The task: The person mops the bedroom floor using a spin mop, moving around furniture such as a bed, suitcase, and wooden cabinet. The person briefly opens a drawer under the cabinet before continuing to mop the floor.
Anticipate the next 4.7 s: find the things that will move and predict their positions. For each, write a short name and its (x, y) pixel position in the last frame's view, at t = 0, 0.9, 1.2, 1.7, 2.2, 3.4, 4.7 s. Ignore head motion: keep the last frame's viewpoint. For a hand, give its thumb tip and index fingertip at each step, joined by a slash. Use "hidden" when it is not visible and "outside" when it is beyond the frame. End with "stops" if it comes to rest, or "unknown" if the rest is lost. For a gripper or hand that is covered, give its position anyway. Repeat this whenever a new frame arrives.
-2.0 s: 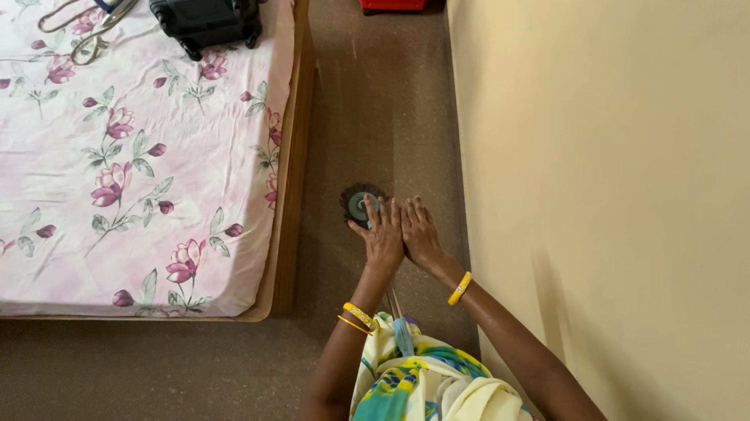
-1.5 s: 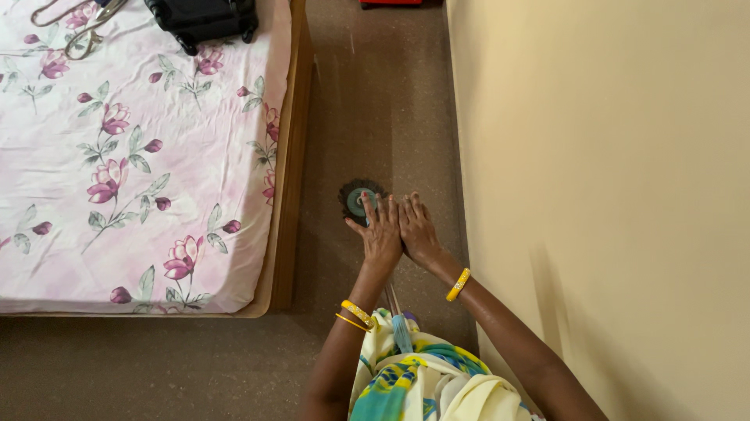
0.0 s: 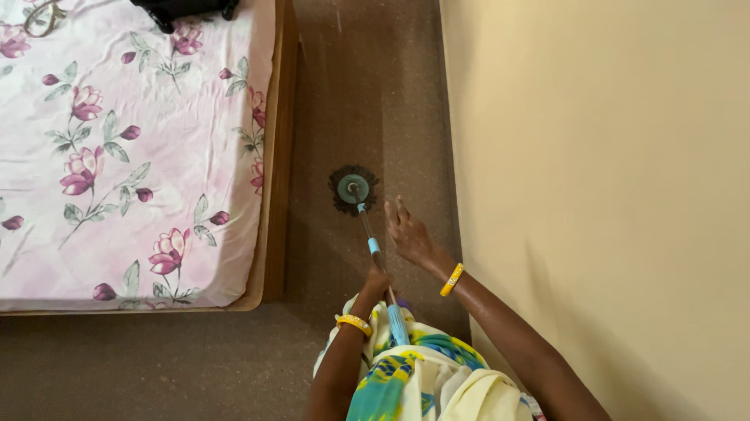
spin mop with blue and steel handle: (373, 243) (350, 172) (348, 126) (328, 49) outside outside outside
left hand: (394, 264)/(381, 251) (367, 186)/(363, 181) (355, 141)/(353, 141) (332, 81)/(326, 86) (328, 27)/(321, 30) outside outside
right hand: (395, 228)/(391, 200) (364, 223)/(363, 215) (370, 174)/(371, 165) (330, 79)/(332, 79) outside outside outside

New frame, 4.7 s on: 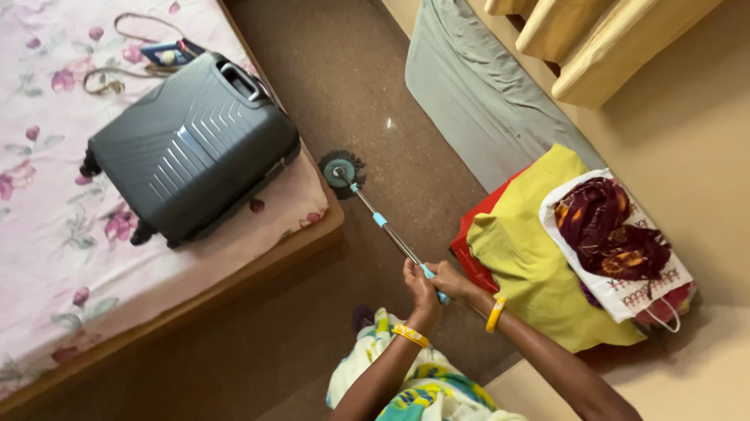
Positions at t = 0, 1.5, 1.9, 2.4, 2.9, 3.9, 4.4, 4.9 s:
spin mop with blue and steel handle: (380, 220) (318, 29) outside outside outside outside outside outside
left hand: (416, 261)/(409, 253) (344, 68)/(341, 68) (304, 18)/(302, 26) outside outside outside outside outside
right hand: (420, 278)/(411, 274) (339, 61)/(341, 60) (296, 1)/(298, 0) outside outside outside outside outside

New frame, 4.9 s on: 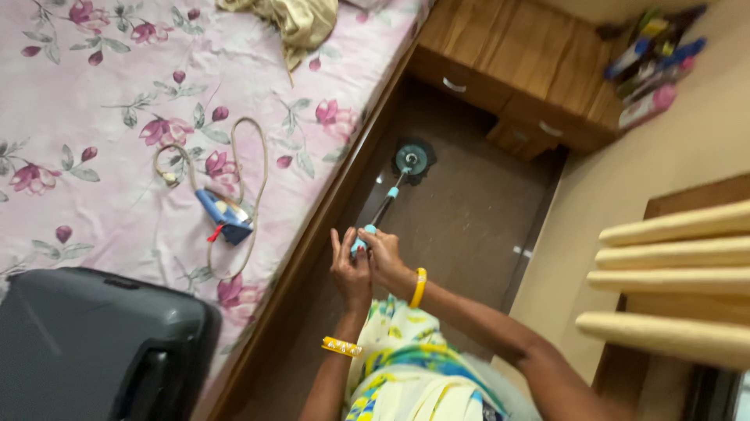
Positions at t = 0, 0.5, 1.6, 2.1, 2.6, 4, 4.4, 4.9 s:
spin mop with blue and steel handle: (393, 193) (391, 182) (419, 182) (372, 236) (450, 196) (496, 284) (473, 260) (428, 197)
left hand: (361, 245)/(351, 230) (358, 229)/(357, 205) (379, 216)/(381, 205) (310, 279)/(320, 272) (410, 225)/(417, 226) (469, 249)/(474, 258) (437, 244)/(442, 253) (402, 234)/(410, 237)
right hand: (363, 234)/(360, 237) (372, 216)/(369, 197) (389, 220)/(393, 214) (342, 273)/(344, 267) (417, 231)/(420, 226) (448, 272)/(455, 267) (430, 256)/(432, 254) (401, 231)/(401, 224)

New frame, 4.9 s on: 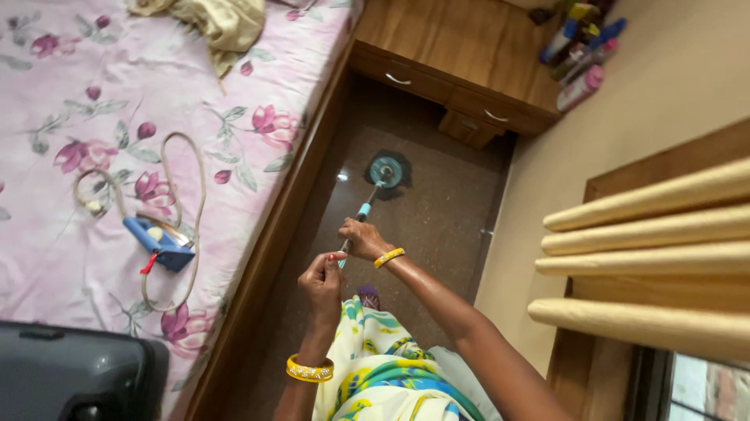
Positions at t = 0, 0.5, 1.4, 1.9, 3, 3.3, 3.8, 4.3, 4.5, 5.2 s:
spin mop with blue and steel handle: (364, 210) (334, 177) (349, 130) (355, 136) (343, 167) (341, 175) (416, 160) (472, 177) (453, 183) (351, 179)
left hand: (334, 257)/(344, 258) (319, 236)/(329, 237) (325, 188)/(332, 190) (310, 188)/(318, 191) (296, 199)/(305, 199) (276, 206)/(285, 208) (364, 174)/(372, 181) (435, 184)/(441, 193) (421, 192)/(427, 199) (317, 210)/(321, 205)
right hand: (345, 246)/(344, 240) (335, 220)/(333, 217) (349, 159)/(342, 149) (342, 161)/(349, 156) (330, 199)/(332, 194) (323, 205)/(323, 199) (392, 180)/(392, 177) (443, 194)/(444, 187) (424, 200)/(427, 194) (334, 202)/(334, 198)

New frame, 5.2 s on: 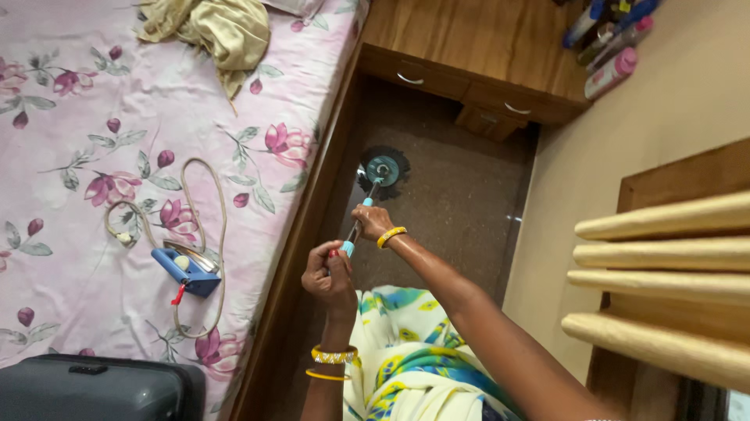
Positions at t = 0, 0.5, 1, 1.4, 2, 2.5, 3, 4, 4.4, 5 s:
spin mop with blue and steel handle: (367, 203) (395, 126) (390, 94) (373, 92) (380, 105) (379, 101) (374, 103) (366, 111) (349, 109) (378, 119)
small wooden box stool: (487, 123) (487, 123) (487, 123) (487, 123) (497, 124) (480, 128) (460, 138) (424, 106) stops
left hand: (333, 249)/(337, 242) (396, 92)/(390, 83) (405, 88)/(399, 81) (397, 102)/(399, 106) (386, 97)/(387, 105) (391, 100)/(392, 105) (385, 101)/(387, 106) (382, 108)/(382, 112) (381, 109)/(381, 115) (370, 118)/(374, 108)
right hand: (352, 223)/(351, 219) (390, 143)/(394, 133) (464, 139)/(461, 143) (476, 125)/(472, 127) (491, 115)/(491, 113) (461, 137)/(464, 135) (485, 169)/(482, 171) (451, 109)/(459, 112) (415, 138)/(418, 134) (375, 126)/(367, 89)

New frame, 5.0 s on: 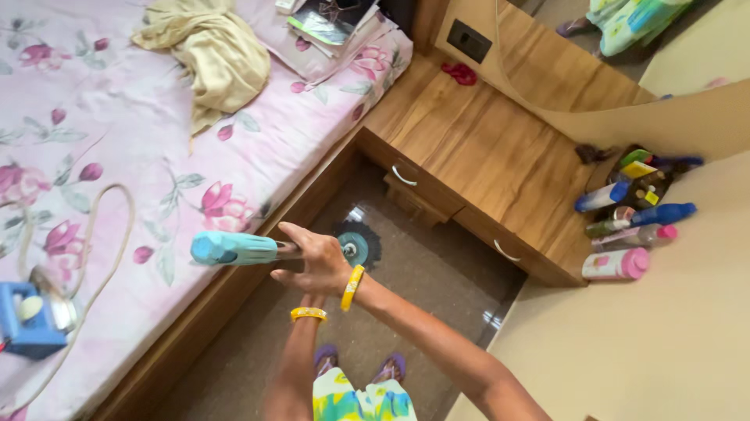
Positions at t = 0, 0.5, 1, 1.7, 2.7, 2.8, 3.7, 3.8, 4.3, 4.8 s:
spin mop with blue and steel handle: (299, 250) (273, 323) (209, 400) (370, 338) (418, 285) (418, 290) (448, 304) (450, 298) (437, 318) (394, 417)
left hand: (302, 236)/(315, 224) outside/(119, 386) outside (282, 410)/(292, 400) (341, 329)/(350, 331) (337, 337)/(346, 339) (376, 348)/(383, 351) (379, 339)/(387, 343) (359, 352)/(366, 354) (311, 405)/(325, 401)
right hand: (275, 271)/(281, 225) (249, 349)/(237, 332) (194, 417)/(199, 408) (337, 379)/(335, 376) (386, 312)/(386, 310) (379, 318)/(385, 317) (415, 333)/(413, 325) (418, 328)/(417, 318) (389, 341)/(401, 341) (350, 383)/(357, 380)

